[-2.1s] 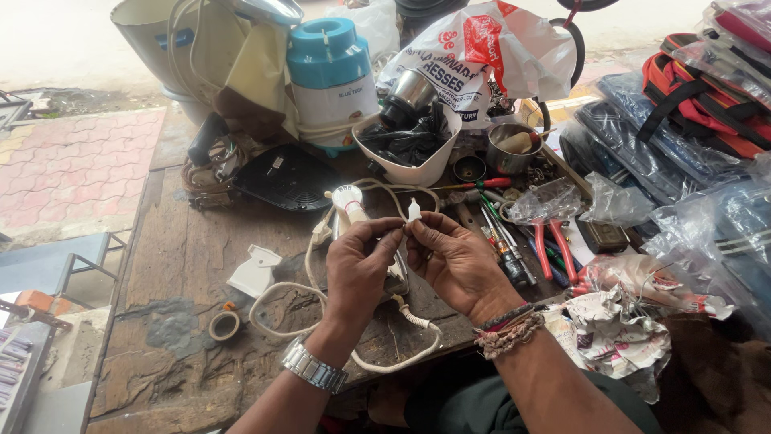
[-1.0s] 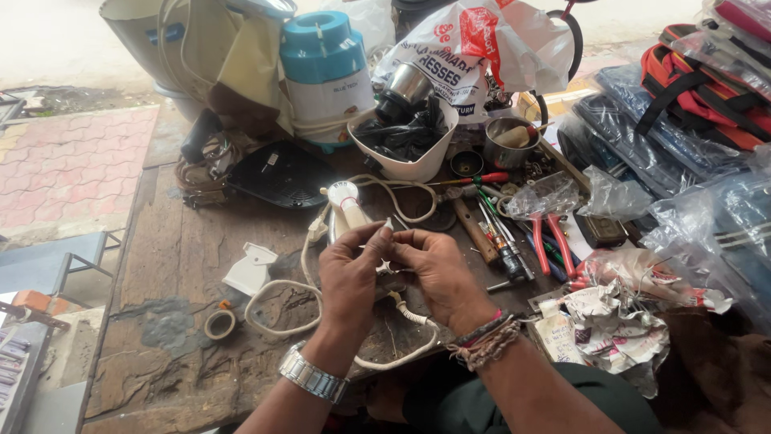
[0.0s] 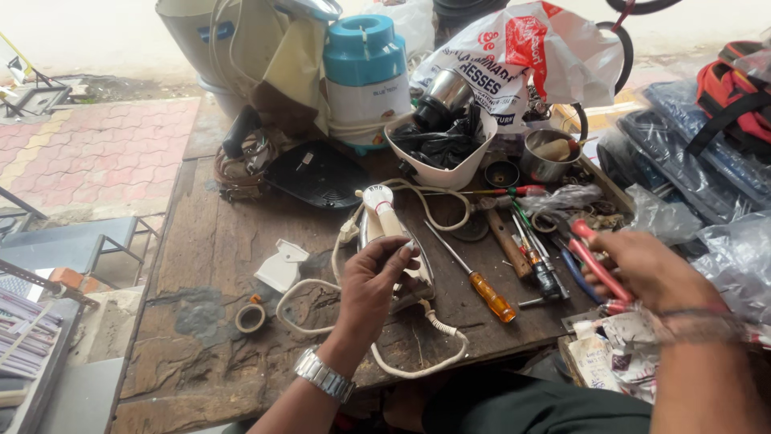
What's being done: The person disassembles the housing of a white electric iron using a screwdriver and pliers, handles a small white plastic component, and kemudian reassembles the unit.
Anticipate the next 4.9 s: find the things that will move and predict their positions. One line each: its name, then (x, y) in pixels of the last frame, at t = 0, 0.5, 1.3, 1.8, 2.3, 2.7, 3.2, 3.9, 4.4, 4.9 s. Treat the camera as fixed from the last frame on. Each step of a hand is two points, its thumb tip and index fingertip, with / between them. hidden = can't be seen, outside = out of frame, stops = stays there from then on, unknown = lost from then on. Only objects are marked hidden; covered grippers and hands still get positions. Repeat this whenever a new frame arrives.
small white glue tube: (410, 246) (425, 220) (427, 221) (419, 218) hidden hidden hidden (424, 224) (427, 217) (432, 225)
red-handled pliers: (584, 247) (492, 258) (470, 261) (474, 261) (442, 263) (440, 264) (442, 263) (514, 262) (550, 250) (565, 248)
left hand: (406, 252)/(412, 243) (421, 219)/(430, 218) (422, 222)/(432, 221) (422, 221)/(420, 217) (422, 224)/(421, 220) (420, 226)/(421, 218) (423, 226)/(425, 217) (429, 225)/(427, 220) (430, 224)/(428, 219) (432, 229)/(433, 223)
right hand: (589, 232)/(588, 259) (478, 289)/(481, 275) (470, 294)/(483, 292) (486, 271)/(465, 283) (478, 262)/(424, 280) (471, 267)/(439, 294) (470, 266)/(444, 290) (542, 286)/(527, 267) (577, 272)/(572, 246) (462, 240)/(463, 225)

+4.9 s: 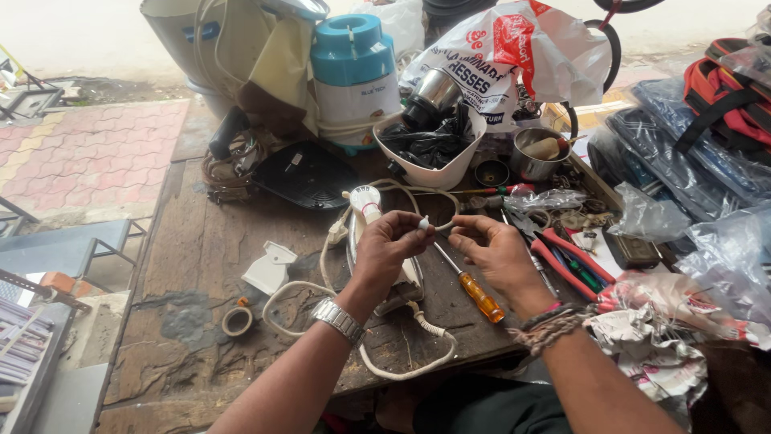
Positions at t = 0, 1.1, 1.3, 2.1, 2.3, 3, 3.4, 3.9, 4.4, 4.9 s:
small white glue tube: (424, 224) (458, 218) (457, 220) (463, 221) (460, 223) (473, 213) (470, 219) (467, 225) hidden hidden
white plastic iron cover plate: (269, 268) (276, 264) (279, 263) (419, 218) (438, 227) (441, 216) (439, 218) (437, 228) (438, 235) (437, 236)
left hand: (423, 229)/(425, 222) (281, 277)/(263, 255) (281, 260)/(267, 253) (421, 224)/(411, 189) (435, 232)/(426, 189) (427, 217)/(434, 221) (426, 215)/(432, 217) (426, 220)/(431, 218) (426, 230)/(437, 225) (427, 232)/(437, 227)
right hand: (454, 239)/(455, 224) (462, 215)/(460, 212) (460, 216)/(457, 215) (465, 218)/(461, 216) (468, 218)/(463, 216) (473, 216)/(471, 214) (464, 223)/(463, 220) (462, 228)/(461, 220) (452, 240)/(445, 230) (451, 242)/(450, 233)

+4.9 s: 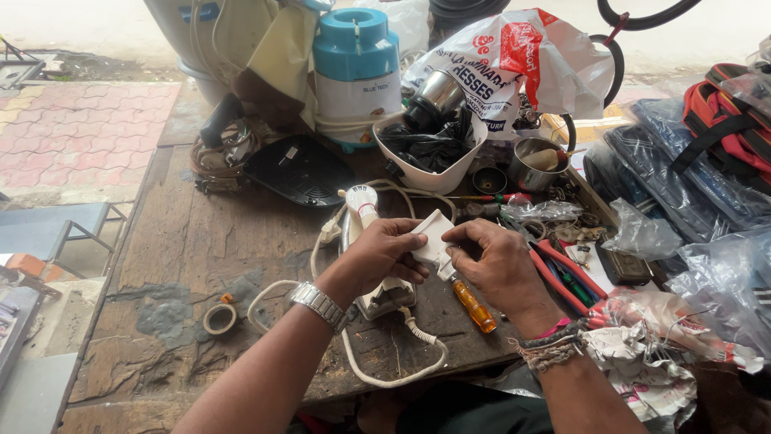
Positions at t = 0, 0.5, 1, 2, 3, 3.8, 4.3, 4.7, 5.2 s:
left hand: (422, 235)/(432, 231) (422, 237)/(432, 232) (422, 238)/(432, 233) (419, 235)/(428, 236) (416, 232)/(424, 234) (431, 246)/(428, 229) stops
right hand: (448, 248)/(447, 238) (446, 249)/(445, 241) (442, 251)/(441, 242) (445, 257)/(444, 246) (445, 296)/(448, 291) (461, 237)/(463, 237) stops

